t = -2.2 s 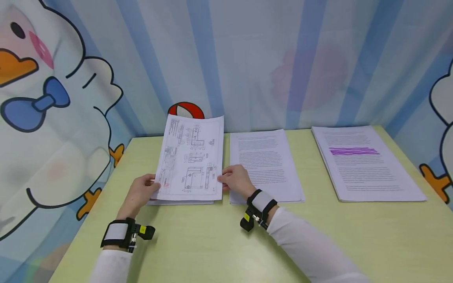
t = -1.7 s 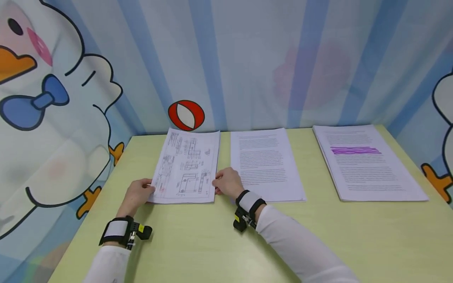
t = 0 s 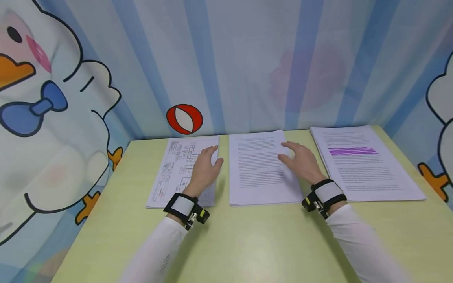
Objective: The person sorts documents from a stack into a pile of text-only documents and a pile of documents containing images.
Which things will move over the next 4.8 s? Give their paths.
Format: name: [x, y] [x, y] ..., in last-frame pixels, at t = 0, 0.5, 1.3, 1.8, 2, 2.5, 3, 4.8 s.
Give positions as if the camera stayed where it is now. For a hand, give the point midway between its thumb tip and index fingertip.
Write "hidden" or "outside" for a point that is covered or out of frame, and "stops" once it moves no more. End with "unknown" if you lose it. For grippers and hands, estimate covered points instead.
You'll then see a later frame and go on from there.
text sheet with purple highlighting: [362, 161] [362, 161] [362, 161] [362, 161] [362, 161] [357, 160] [349, 159] [318, 135]
left hand: [220, 152] [254, 154] [300, 169] [319, 176] [323, 178] [325, 179] [322, 177] [287, 160]
right hand: [276, 149] [313, 147] [356, 156] [367, 163] [367, 165] [363, 167] [355, 169] [338, 150]

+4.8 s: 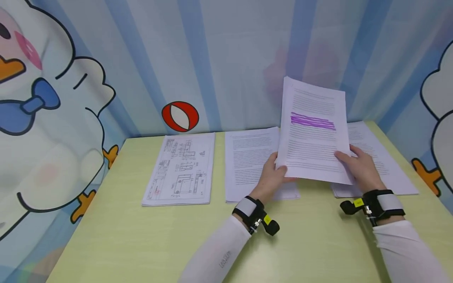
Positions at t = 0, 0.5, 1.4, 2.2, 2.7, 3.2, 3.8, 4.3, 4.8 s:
text sheet with purple highlighting: [314, 132] [279, 128] [260, 159] [257, 162] stops
left hand: [282, 157] [250, 157] [230, 174] [226, 174] [236, 156] [267, 146] [309, 165] [316, 172] [321, 173]
right hand: [333, 147] [301, 145] [284, 161] [288, 162] [296, 150] [317, 140] [343, 146] [360, 155] [367, 159]

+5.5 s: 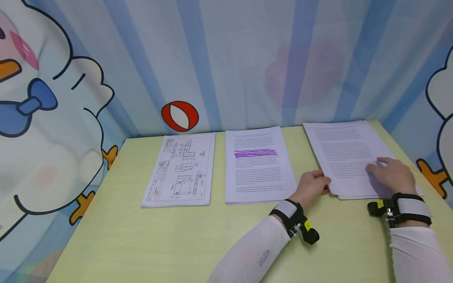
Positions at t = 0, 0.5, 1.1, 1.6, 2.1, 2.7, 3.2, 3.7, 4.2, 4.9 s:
plain text sheet: [352, 158] [340, 156] [327, 141] [300, 132] [269, 139] [259, 161] stops
left hand: [323, 173] [317, 174] [301, 162] [272, 156] [241, 162] [230, 175] [228, 175] [233, 166] [266, 163] [304, 166]
right hand: [363, 161] [354, 159] [341, 148] [324, 143] [294, 150] [285, 163] [289, 162] [303, 152] [330, 144] [355, 149]

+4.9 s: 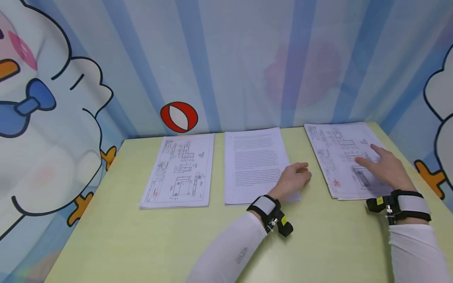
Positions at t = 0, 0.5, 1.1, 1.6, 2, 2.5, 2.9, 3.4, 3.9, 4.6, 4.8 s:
technical drawing sheet with red stamp: [355, 158] [353, 156] [346, 155] [333, 145] [316, 133] [288, 128] [251, 136] [207, 141] [187, 157] [181, 168] [181, 169]
left hand: [303, 167] [316, 172] [318, 172] [305, 163] [288, 155] [256, 151] [224, 158] [186, 166] [164, 176] [152, 183] [153, 184]
right hand: [354, 149] [361, 157] [354, 158] [344, 153] [336, 145] [300, 146] [269, 153] [233, 159] [216, 174] [207, 183] [208, 182]

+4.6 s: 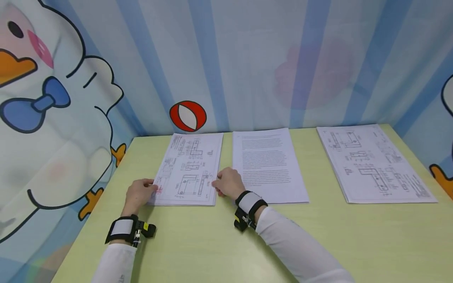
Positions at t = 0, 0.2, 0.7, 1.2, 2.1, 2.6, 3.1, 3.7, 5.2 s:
technical drawing sheet: [371, 161] [371, 161] [371, 161] [371, 161] [371, 161] [371, 161] [371, 161] [371, 161] [343, 156]
left hand: [161, 181] [161, 182] [163, 170] [202, 153] [271, 152] [303, 161] [323, 173] [332, 178] [321, 170]
right hand: [215, 182] [215, 181] [224, 169] [252, 157] [315, 150] [346, 153] [377, 158] [383, 163] [351, 158]

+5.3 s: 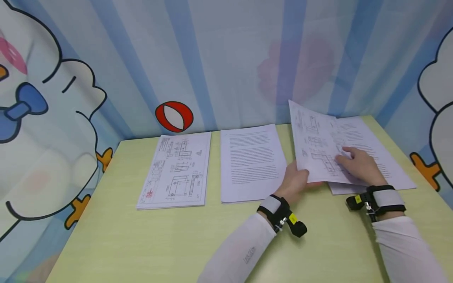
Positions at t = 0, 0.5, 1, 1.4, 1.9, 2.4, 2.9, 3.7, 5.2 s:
technical drawing sheet: [322, 147] [298, 130] [264, 128] [229, 131] [191, 143] [179, 163] [176, 168] stops
left hand: [304, 163] [273, 155] [235, 155] [205, 158] [167, 166] [153, 180] [150, 182] [158, 168] [258, 151]
right hand: [331, 151] [316, 140] [284, 144] [253, 149] [219, 160] [209, 171] [204, 177] [213, 165] [318, 143]

